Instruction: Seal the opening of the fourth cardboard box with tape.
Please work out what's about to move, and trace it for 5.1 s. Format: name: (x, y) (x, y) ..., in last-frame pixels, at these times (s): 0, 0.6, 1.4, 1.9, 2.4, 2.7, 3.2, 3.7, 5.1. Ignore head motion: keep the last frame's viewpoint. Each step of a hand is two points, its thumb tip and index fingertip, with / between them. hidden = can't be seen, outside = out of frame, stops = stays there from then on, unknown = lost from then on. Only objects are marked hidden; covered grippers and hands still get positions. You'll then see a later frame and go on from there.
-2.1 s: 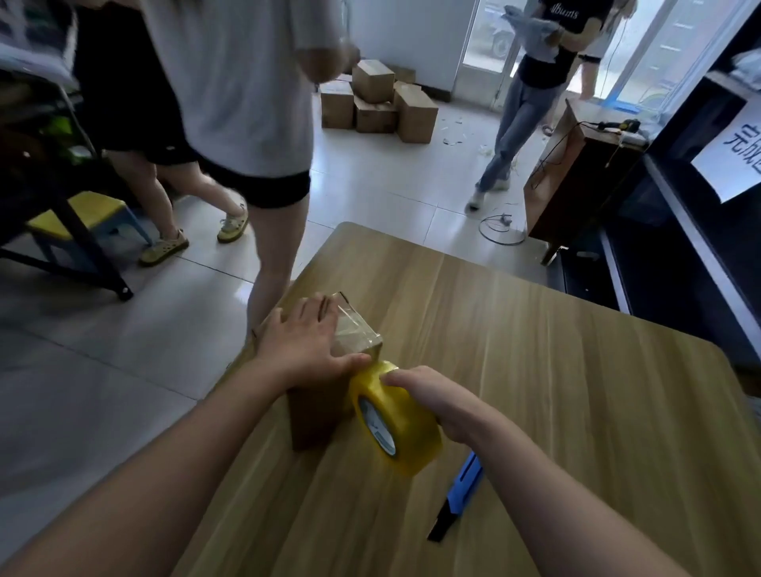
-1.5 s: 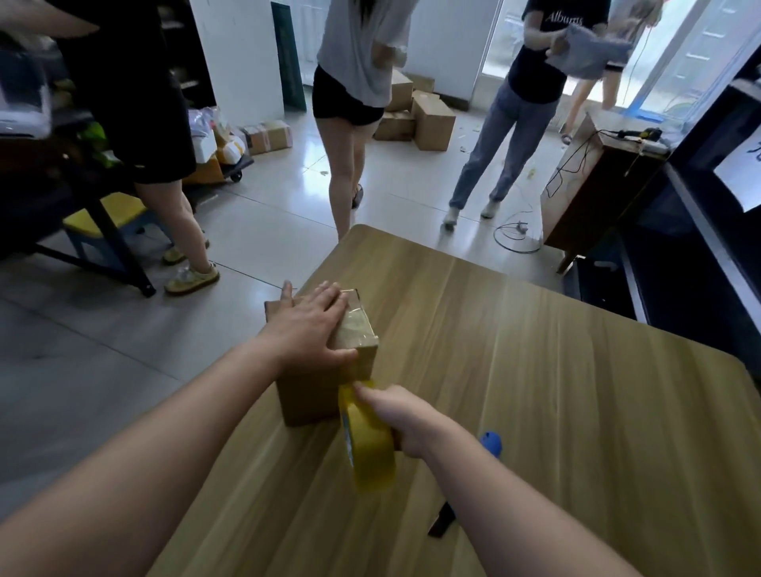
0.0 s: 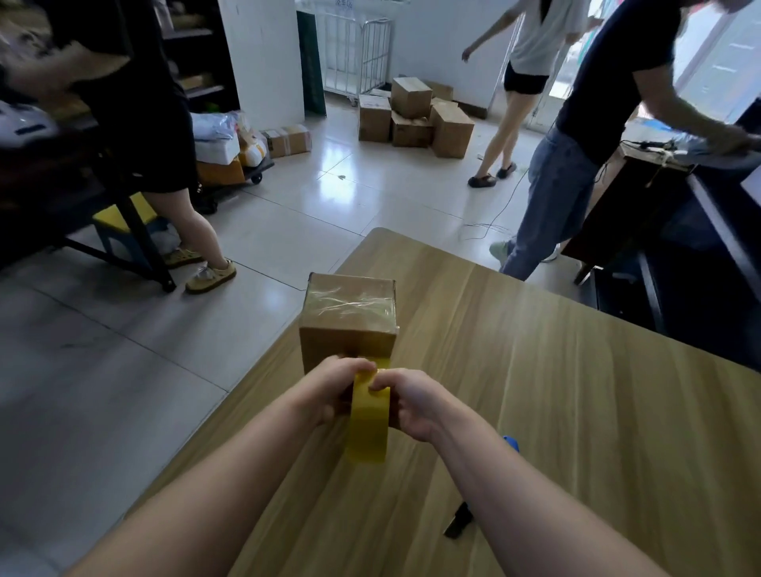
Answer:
small cardboard box with shipping label: (347, 327) (357, 307) (364, 320) stops
yellow packing tape roll: (369, 414) (380, 395) (350, 416) (362, 405) (369, 404) (372, 404) (371, 405) (366, 405) (356, 406)
blue utility knife: (471, 503) (471, 503) (471, 503) (471, 503) (471, 503) (483, 482) (485, 484) (477, 493) (468, 364)
left hand: (377, 365)/(371, 372) (382, 346)/(379, 339) (387, 362)/(367, 354) (394, 351)/(371, 337) (395, 349)/(378, 340) (395, 349)/(374, 340) (395, 348)/(377, 340) (391, 347)/(370, 339) (382, 348)/(368, 340)
right hand: (364, 386)/(367, 385) (384, 328)/(407, 293) (386, 321)/(383, 287) (399, 325)/(401, 279) (475, 433)/(456, 433) (490, 503)/(470, 465) (479, 479)/(479, 469) (469, 500)/(469, 483) (399, 342)/(427, 355)

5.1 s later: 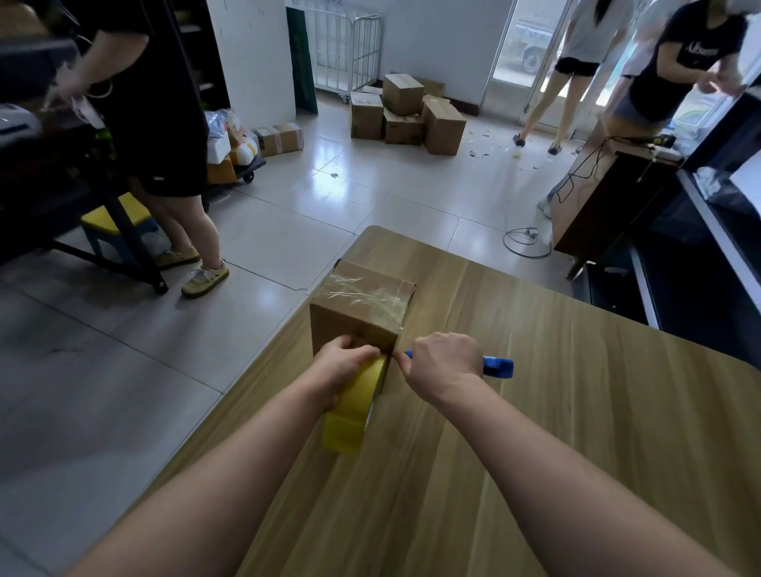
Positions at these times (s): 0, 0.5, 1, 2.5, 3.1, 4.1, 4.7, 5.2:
small cardboard box with shipping label: (360, 318) (357, 317) (357, 322) (359, 327) (375, 336) (435, 396) (435, 411) (436, 417)
yellow packing tape roll: (353, 407) (347, 410) (333, 420) (228, 422) (254, 418) stops
blue utility knife: (466, 363) (413, 335) (400, 334) (433, 501) stops
left hand: (379, 347)/(364, 340) (376, 349)/(366, 343) (367, 361)/(356, 348) (293, 416)/(306, 409) (346, 277)/(330, 266) (500, 430)/(509, 405) (441, 337)/(423, 339) (439, 344)/(420, 354)
right hand: (395, 341)/(424, 353) (375, 327)/(401, 294) (377, 330)/(391, 307) (409, 506)/(416, 480) (428, 302)/(422, 314) (512, 384)/(505, 358) (460, 338)/(467, 355) (453, 342)/(461, 369)

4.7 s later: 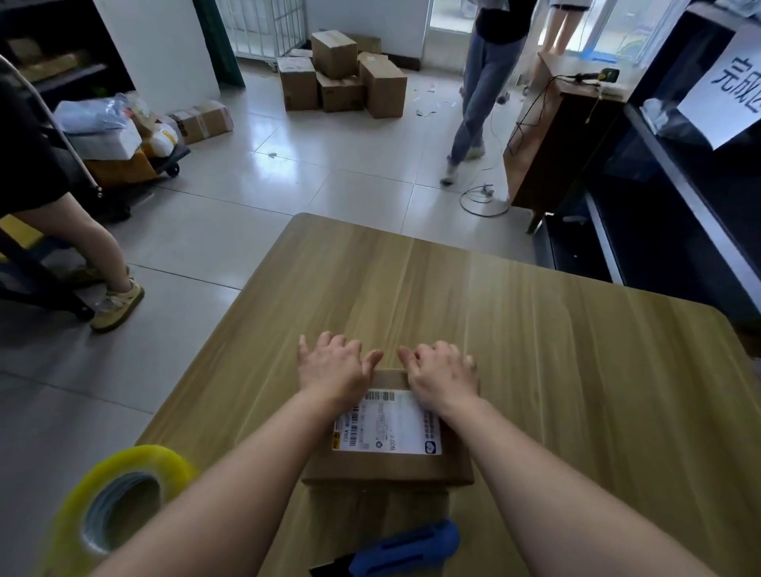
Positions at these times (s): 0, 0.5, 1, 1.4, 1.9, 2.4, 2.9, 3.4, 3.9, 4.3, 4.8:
small cardboard box with shipping label: (388, 428) (390, 435) (388, 437) (401, 358) (396, 412) (392, 406) (393, 403) (394, 408) (390, 408) (391, 409) (394, 385)
left hand: (378, 348)/(362, 349) (376, 357)/(360, 367) (346, 354)/(324, 369) (352, 332)/(337, 277) (333, 364)/(336, 354) (347, 404)/(347, 385) (395, 399)/(390, 352) (388, 397)/(365, 346) (362, 383)/(332, 335) (315, 373)/(351, 377) (295, 312)/(333, 368)
right hand: (401, 345)/(415, 358) (395, 350)/(411, 375) (425, 359)/(445, 382) (463, 307)/(481, 315) (455, 367)/(464, 374) (431, 392)/(447, 360) (398, 386)/(407, 348) (409, 391)/(420, 350) (420, 389)/(446, 348) (476, 388)/(449, 394) (488, 354)/(459, 359)

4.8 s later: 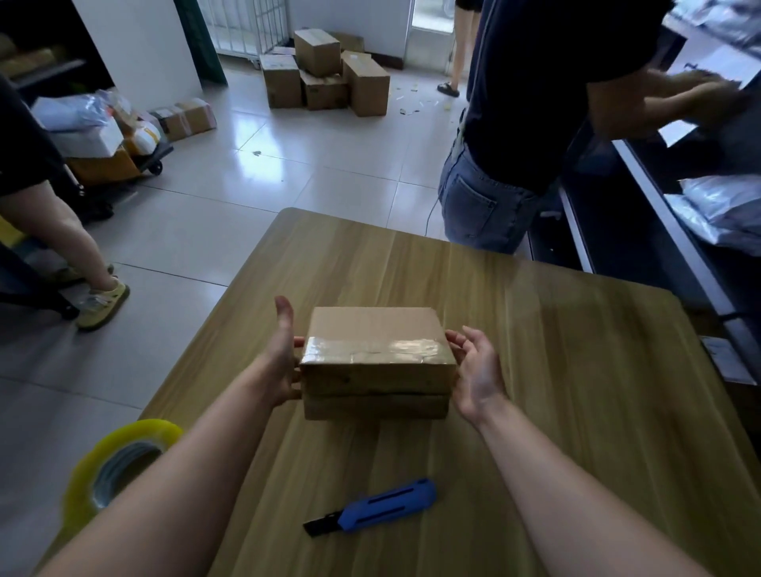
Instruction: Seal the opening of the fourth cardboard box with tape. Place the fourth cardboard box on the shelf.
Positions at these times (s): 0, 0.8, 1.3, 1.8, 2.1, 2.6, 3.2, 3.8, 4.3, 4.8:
small cardboard box with shipping label: (377, 362) (385, 376) (380, 389) (383, 376) (387, 378) (394, 374) (429, 351) (575, 356) outside hidden
left hand: (285, 292)/(321, 346) (309, 303)/(353, 342) (308, 297)/(333, 363) (319, 296)/(337, 331) (332, 326)/(350, 350) (327, 331)/(326, 332) (381, 349)/(381, 339) (525, 336)/(516, 323) outside unknown
right hand: (459, 328)/(434, 334) (456, 343)/(422, 355) (438, 344)/(432, 342) (458, 328)/(437, 333) (451, 331)/(428, 350) (454, 317)/(443, 334) (459, 357)/(465, 355) (640, 369)/(635, 357) outside unknown

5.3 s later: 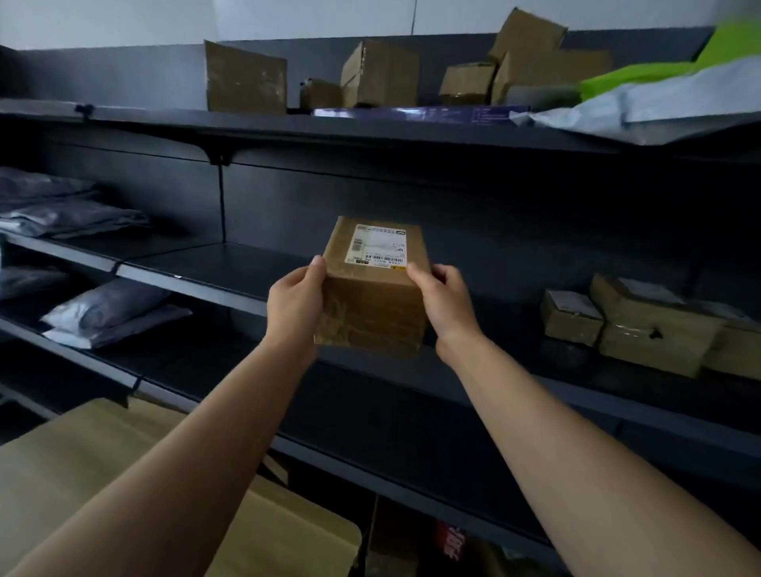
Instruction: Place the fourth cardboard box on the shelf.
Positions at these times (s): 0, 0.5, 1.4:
small cardboard box with shipping label: (373, 285) (467, 290) (521, 301)
left hand: (318, 253)/(340, 268) (424, 256)/(432, 270) (488, 270)/(488, 282)
right hand: (411, 262)/(418, 268) (499, 272)/(503, 274) (543, 286)/(555, 289)

